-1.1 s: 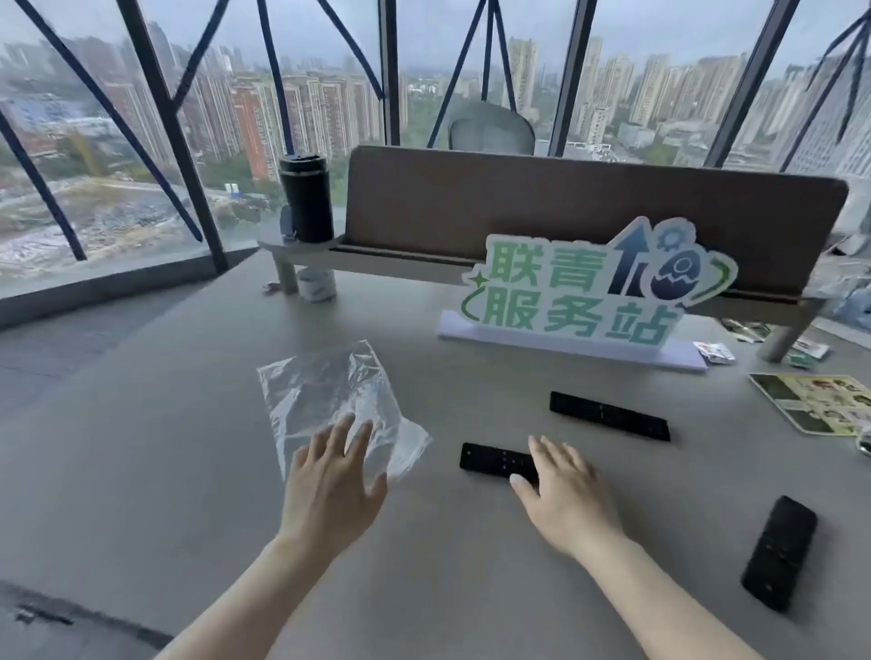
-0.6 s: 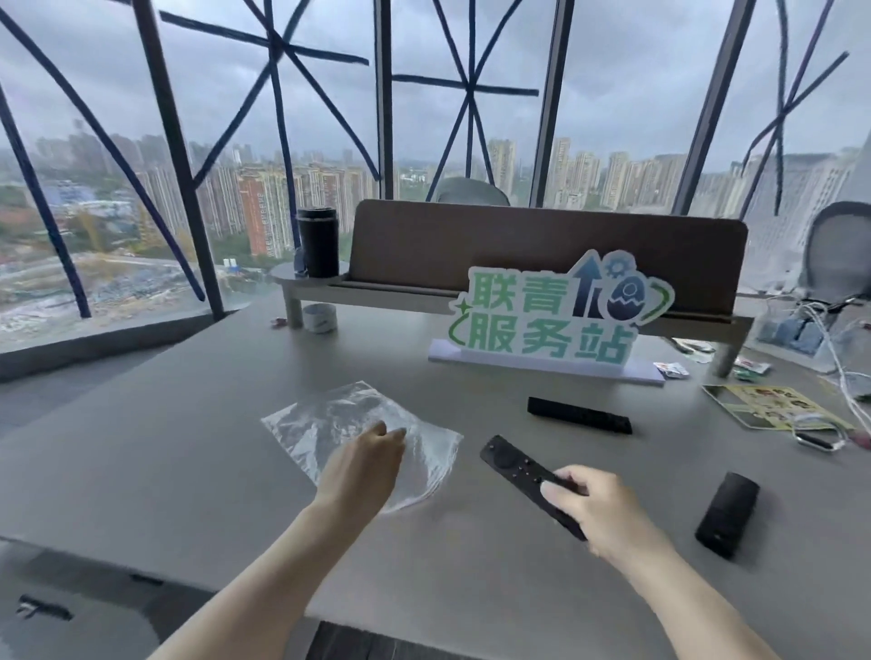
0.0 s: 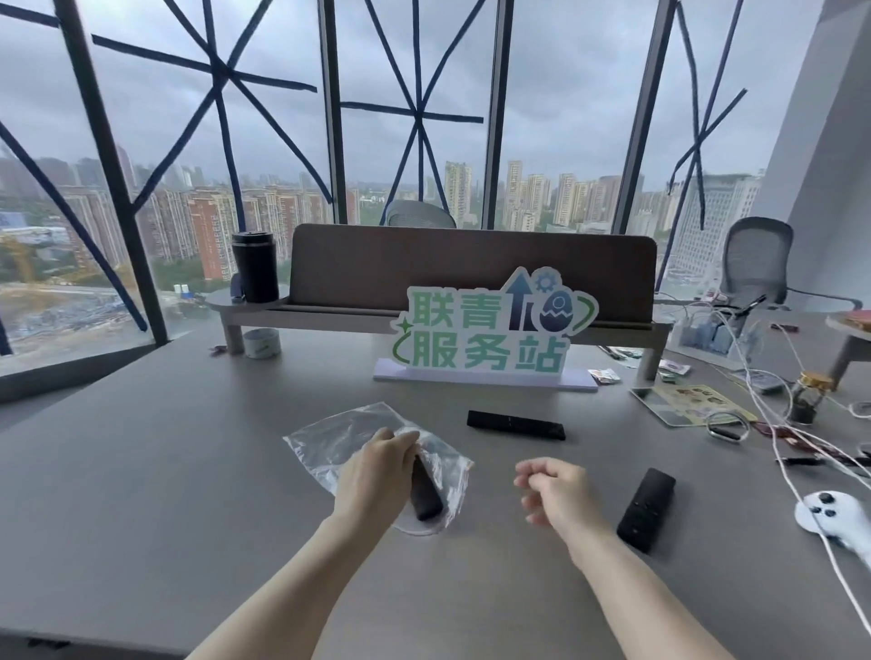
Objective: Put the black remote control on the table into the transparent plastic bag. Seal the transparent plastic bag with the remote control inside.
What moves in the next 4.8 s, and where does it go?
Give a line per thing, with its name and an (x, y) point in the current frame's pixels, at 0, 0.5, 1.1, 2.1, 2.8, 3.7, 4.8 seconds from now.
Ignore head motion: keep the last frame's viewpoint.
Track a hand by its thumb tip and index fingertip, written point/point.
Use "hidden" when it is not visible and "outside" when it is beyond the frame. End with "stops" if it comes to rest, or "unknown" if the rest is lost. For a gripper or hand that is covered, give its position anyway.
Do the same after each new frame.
transparent plastic bag: (381, 460) (390, 462) (435, 468) (453, 484) (481, 494) (500, 469) (578, 498)
long black remote control: (516, 426) (515, 425) (636, 452) (433, 482) hidden hidden hidden
wide black remote control: (646, 509) (646, 509) (646, 509) (648, 509) (586, 516) hidden hidden
left hand: (411, 441)/(415, 449) (422, 449)/(434, 444) (501, 413)/(508, 408) (504, 478)/(496, 505) (563, 451)/(566, 457) (449, 450)/(461, 437) (488, 347)/(487, 361)
right hand: (539, 488)/(517, 477) (547, 426)/(555, 420) (666, 484)/(674, 500) (632, 507)/(663, 523) (598, 515)/(599, 537) (602, 450)/(588, 440) (524, 345)/(533, 323)

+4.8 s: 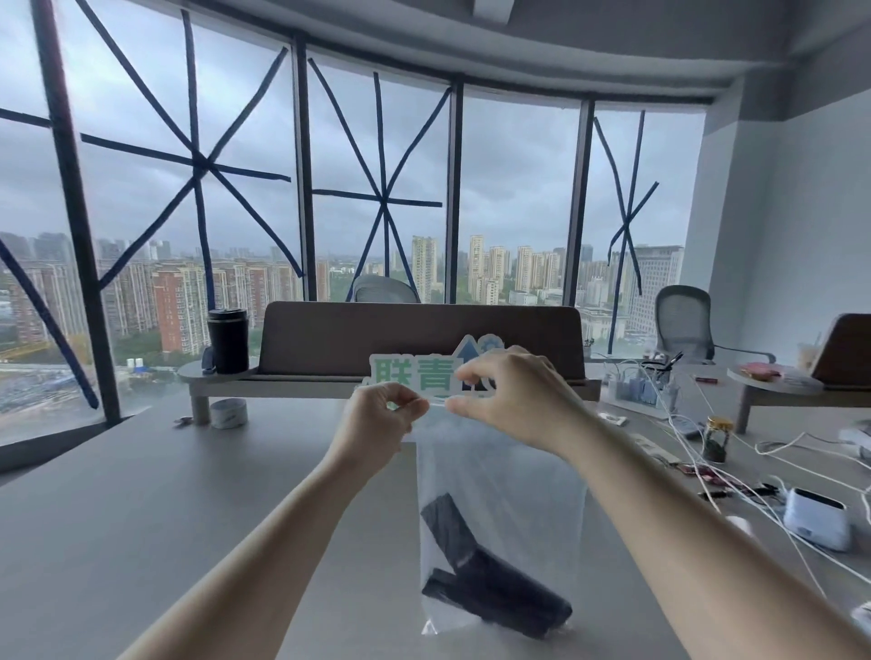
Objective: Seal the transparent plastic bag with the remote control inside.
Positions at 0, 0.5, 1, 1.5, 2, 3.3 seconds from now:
transparent plastic bag: (498, 520) (498, 511) (495, 509) (477, 510) (424, 496) (263, 413)
left hand: (426, 401)/(423, 412) (446, 394)/(444, 402) (443, 394)/(441, 404) (414, 391)/(418, 401) (356, 386)/(361, 393) (197, 400)/(200, 401)
right hand: (447, 397)/(457, 380) (459, 399)/(461, 405) (454, 397)/(459, 407) (460, 395)/(463, 407) (498, 402)/(505, 416) (304, 398)/(312, 407)

